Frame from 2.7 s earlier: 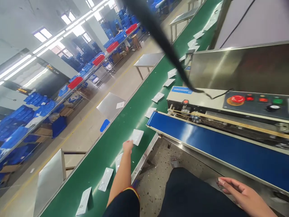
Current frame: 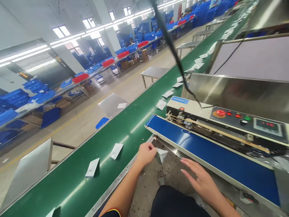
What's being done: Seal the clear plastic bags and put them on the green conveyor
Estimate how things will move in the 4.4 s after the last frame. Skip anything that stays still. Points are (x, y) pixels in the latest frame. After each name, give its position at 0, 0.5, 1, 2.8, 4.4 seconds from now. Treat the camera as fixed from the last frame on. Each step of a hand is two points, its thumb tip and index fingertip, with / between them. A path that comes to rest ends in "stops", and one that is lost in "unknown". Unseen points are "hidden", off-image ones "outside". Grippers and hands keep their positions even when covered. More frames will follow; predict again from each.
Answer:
clear plastic bag: (161, 155) (258, 181) (264, 168) (183, 131) hidden
clear plastic bag: hidden hidden hidden (143, 131) (219, 138)
left hand: (153, 150)/(154, 152) (262, 176)/(256, 180) (258, 157)/(257, 164) (141, 129)/(141, 132) (252, 154)/(246, 157)
right hand: (184, 170)/(180, 162) (274, 183)/(255, 179) outside (212, 170)/(210, 172) unknown

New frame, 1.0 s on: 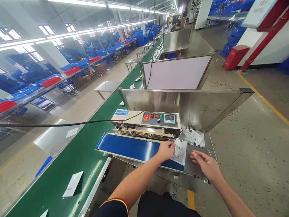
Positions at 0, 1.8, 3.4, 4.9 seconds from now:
clear plastic bag: (179, 151) (133, 143) hidden hidden
clear plastic bag: hidden (91, 162) (150, 142) (150, 142)
left hand: (174, 144)/(175, 151) (89, 161)/(89, 164) (166, 147)/(167, 149) (153, 147)/(153, 147)
right hand: (192, 153)/(191, 152) (153, 171)/(155, 173) unknown

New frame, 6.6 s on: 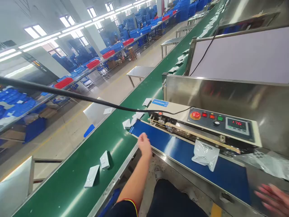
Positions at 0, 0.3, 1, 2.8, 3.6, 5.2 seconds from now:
clear plastic bag: (105, 160) (117, 152) (141, 134) (195, 145) (195, 145) hidden
clear plastic bag: hidden hidden hidden hidden outside (161, 126)

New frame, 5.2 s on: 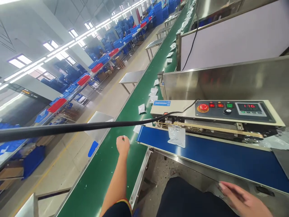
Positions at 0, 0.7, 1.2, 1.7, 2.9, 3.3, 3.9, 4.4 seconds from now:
clear plastic bag: hidden (247, 170) (284, 168) (255, 151) (138, 131) stops
clear plastic bag: hidden hidden hidden hidden (145, 112) (147, 106) (158, 141) (235, 164)
left hand: (125, 137)/(126, 139) (245, 160)/(236, 153) (271, 153)/(272, 160) (244, 137)/(243, 143) (150, 114)/(148, 113) (148, 107)/(149, 108) (151, 135)/(154, 139) (218, 152)/(220, 148)
right hand: (219, 183)/(219, 184) (269, 161)/(252, 161) outside (267, 142)/(264, 145) unknown

